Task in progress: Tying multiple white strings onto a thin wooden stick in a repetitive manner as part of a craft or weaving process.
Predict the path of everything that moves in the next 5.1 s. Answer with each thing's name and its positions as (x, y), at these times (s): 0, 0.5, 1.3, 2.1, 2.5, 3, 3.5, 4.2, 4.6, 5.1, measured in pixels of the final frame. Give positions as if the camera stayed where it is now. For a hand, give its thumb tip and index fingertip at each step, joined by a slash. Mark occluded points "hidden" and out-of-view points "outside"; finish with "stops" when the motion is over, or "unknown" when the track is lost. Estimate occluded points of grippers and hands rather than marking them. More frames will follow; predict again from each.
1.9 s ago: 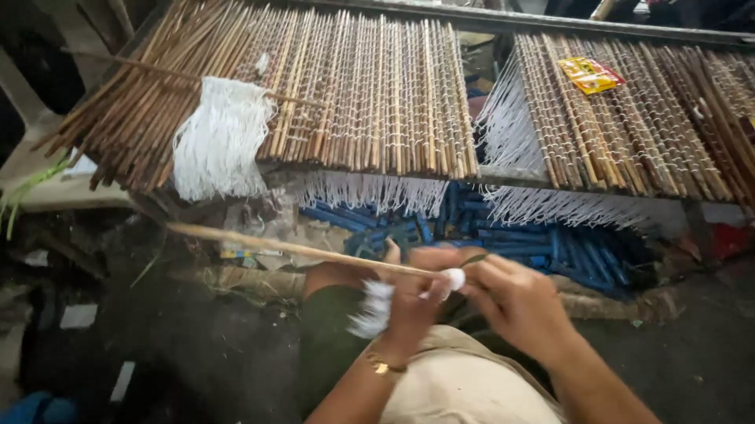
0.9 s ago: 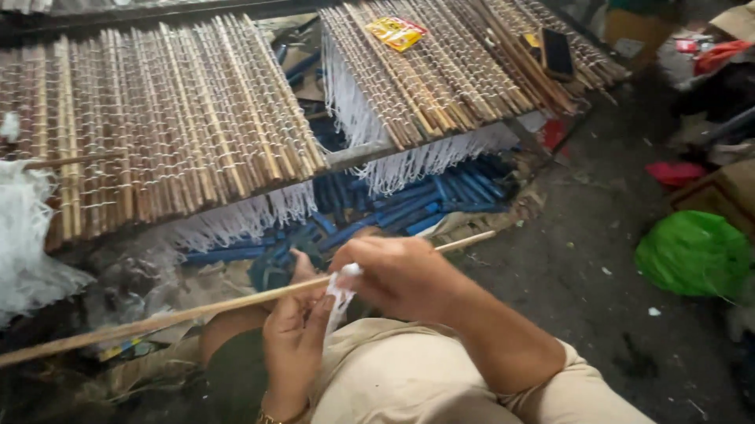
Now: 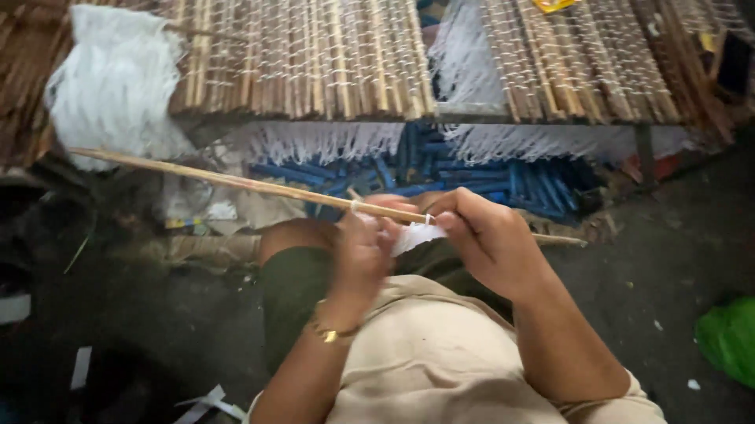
thin wooden stick: (336, 201) (352, 190) (355, 193) (350, 199) (351, 204) (361, 198) (372, 201) (402, 189) (414, 182) (426, 163)
small bundle of white strings: (415, 236) (415, 237) (413, 235) (413, 231) (426, 229) (414, 233) (408, 236) (407, 232) (428, 225) (445, 214)
left hand: (392, 212)/(408, 208) (382, 214)/(398, 215) (388, 212)/(399, 217) (397, 220)/(408, 220) (415, 230)/(425, 229) (386, 219)/(388, 218) (386, 219)/(376, 212) (235, 196)/(247, 186) (282, 190)/(293, 195) (254, 185)/(269, 190)
right hand: (427, 209)/(422, 218) (447, 214)/(448, 214) (444, 214)/(444, 215) (443, 220)/(438, 214) (439, 213)/(438, 214) (445, 213)/(449, 211) (446, 213)/(447, 213) (453, 201)/(455, 196) (464, 195)/(469, 193) (492, 180)/(496, 174)

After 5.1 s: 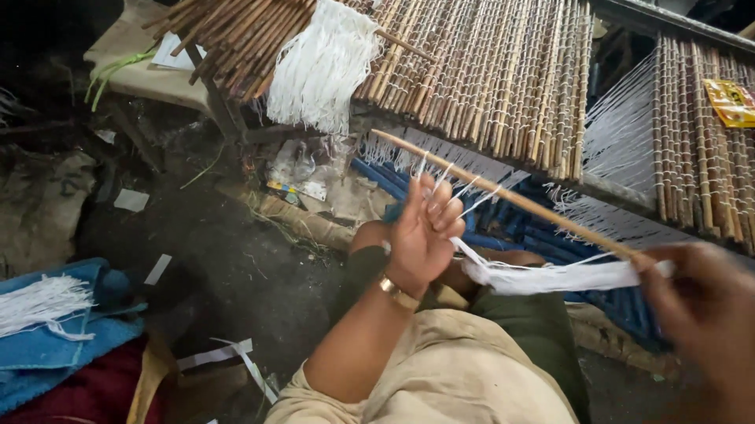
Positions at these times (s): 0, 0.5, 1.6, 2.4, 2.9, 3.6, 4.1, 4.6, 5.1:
thin wooden stick: (566, 224) (584, 171) (454, 173) (438, 162) (431, 157) (429, 157) (421, 155) (432, 164) (440, 155)
small bundle of white strings: (566, 278) (625, 268) (551, 284) (548, 280) (567, 273) (557, 280) (555, 283) (549, 276) (543, 274)
left hand: (415, 183)/(427, 192) (505, 243)/(510, 232) (544, 243)/(541, 254) (521, 234)/(532, 242) (555, 263)/(537, 272) (545, 246)/(538, 258) (541, 261)/(536, 245) (515, 237)/(506, 231) (495, 212)/(486, 208)
right hand: (636, 266)/(641, 262) (704, 236)/(710, 241) (598, 275)/(612, 290) (592, 271)/(596, 275) (593, 264)/(587, 269) (596, 268)/(601, 273) (602, 268)/(613, 294) (601, 272)/(611, 285) (604, 263)/(606, 261)

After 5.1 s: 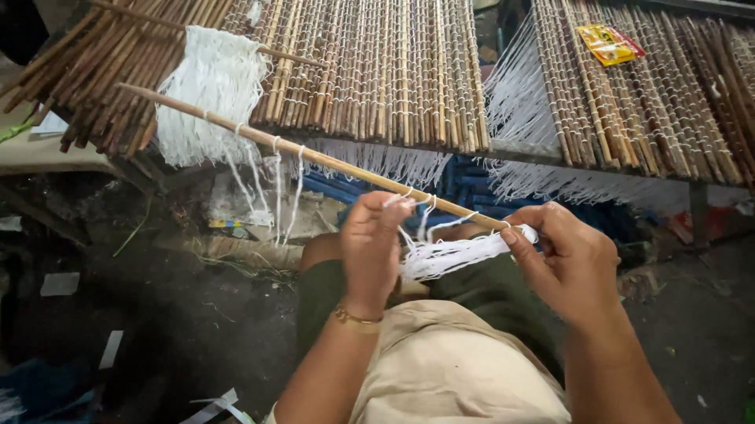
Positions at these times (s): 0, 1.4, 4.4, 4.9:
thin wooden stick: (336, 165) (373, 87) hidden (530, 239)
small bundle of white strings: (462, 253) (512, 233) (537, 254) (544, 252)
left hand: (403, 206)/(395, 204) (348, 236)/(360, 250) unknown
right hand: (510, 229)/(513, 225) (587, 181)/(596, 169) (548, 243)/(528, 228) (545, 246)/(526, 233)

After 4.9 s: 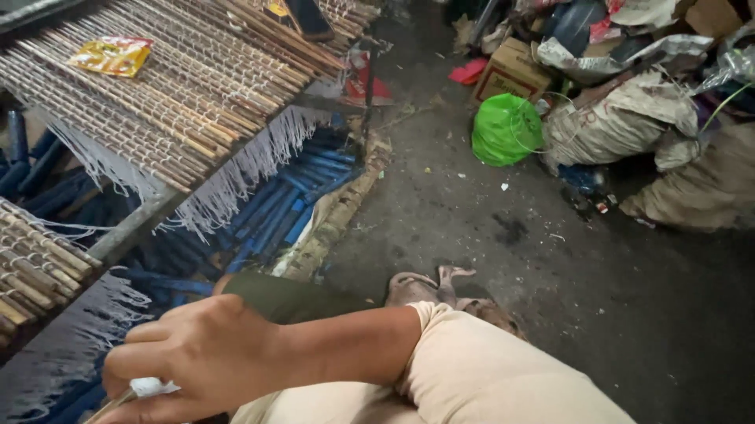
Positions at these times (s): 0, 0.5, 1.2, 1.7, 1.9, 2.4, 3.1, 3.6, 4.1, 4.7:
thin wooden stick: (112, 408) outside outside outside outside outside outside outside outside outside
small bundle of white strings: (151, 387) outside outside outside outside outside (133, 417) (144, 406) (121, 378) (152, 408)
right hand: (122, 407)/(119, 389) outside/(99, 423) (111, 405)/(89, 406) (113, 393)/(143, 386) (126, 387)/(140, 387) (128, 380)/(136, 385) (120, 389)/(132, 389) (126, 355)/(141, 343) (93, 303)/(101, 296) (121, 334)/(132, 321)

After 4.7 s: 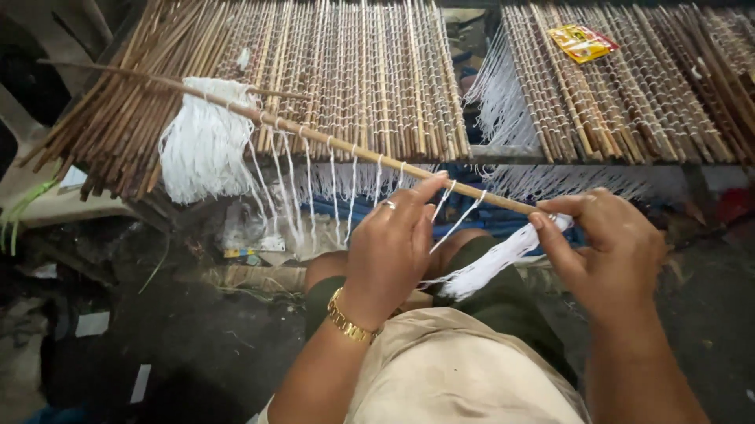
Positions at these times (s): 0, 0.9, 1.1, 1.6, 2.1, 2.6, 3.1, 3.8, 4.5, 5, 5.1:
thin wooden stick: (330, 141) (300, 178) (303, 173) (296, 160) (291, 169) (291, 168) (304, 145) (301, 156) (281, 240) (285, 253) (295, 254)
small bundle of white strings: (495, 260) (520, 247) (506, 256) (503, 245) (496, 255) (505, 256) (519, 244) (501, 251) (602, 243) (544, 297) (531, 309)
left hand: (428, 210)/(443, 177) (497, 246)/(494, 248) (461, 231)/(471, 241) (491, 246)/(489, 245) (467, 229)/(485, 250) (479, 245)/(480, 248) (491, 251)/(485, 250) (455, 232)/(469, 242) (303, 237)/(313, 233) (316, 251)/(329, 243) (334, 252)/(346, 247)
right hand: (536, 210)/(544, 209) (522, 231)/(518, 233) (515, 233)/(515, 237) (509, 232)/(503, 231) (499, 240)/(497, 232) (499, 238)/(500, 230) (521, 223)/(503, 227) (517, 233)/(504, 229) (702, 244)/(693, 224) (502, 300)/(489, 288) (497, 273)/(496, 261)

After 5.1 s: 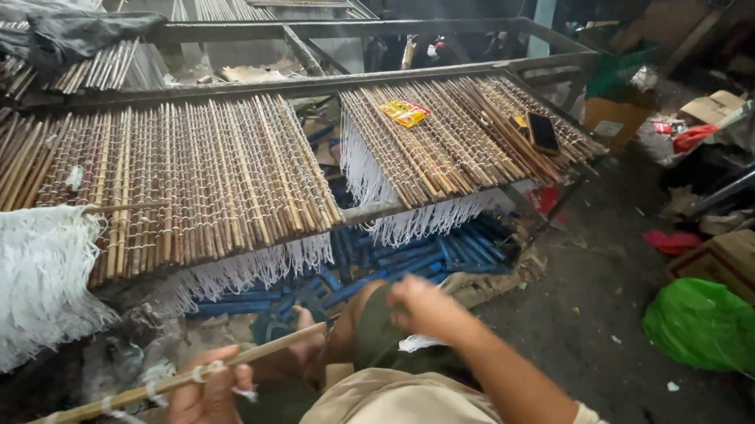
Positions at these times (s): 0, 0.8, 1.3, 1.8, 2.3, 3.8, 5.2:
thin wooden stick: (171, 383) (166, 357) (157, 353) (159, 351) (105, 321) (153, 259) (299, 134)
left hand: (219, 363)/(234, 351) (326, 342)/(328, 329) (293, 341)/(309, 337) (326, 341)/(325, 327) (301, 330)/(332, 339) (320, 310)/(340, 333) (400, 335)/(412, 352)
right hand: (395, 319)/(391, 309) (352, 324)/(333, 315) (362, 314)/(328, 311) (357, 322)/(327, 316) (363, 313)/(332, 297) (395, 273)/(383, 266) (490, 207)/(460, 185)

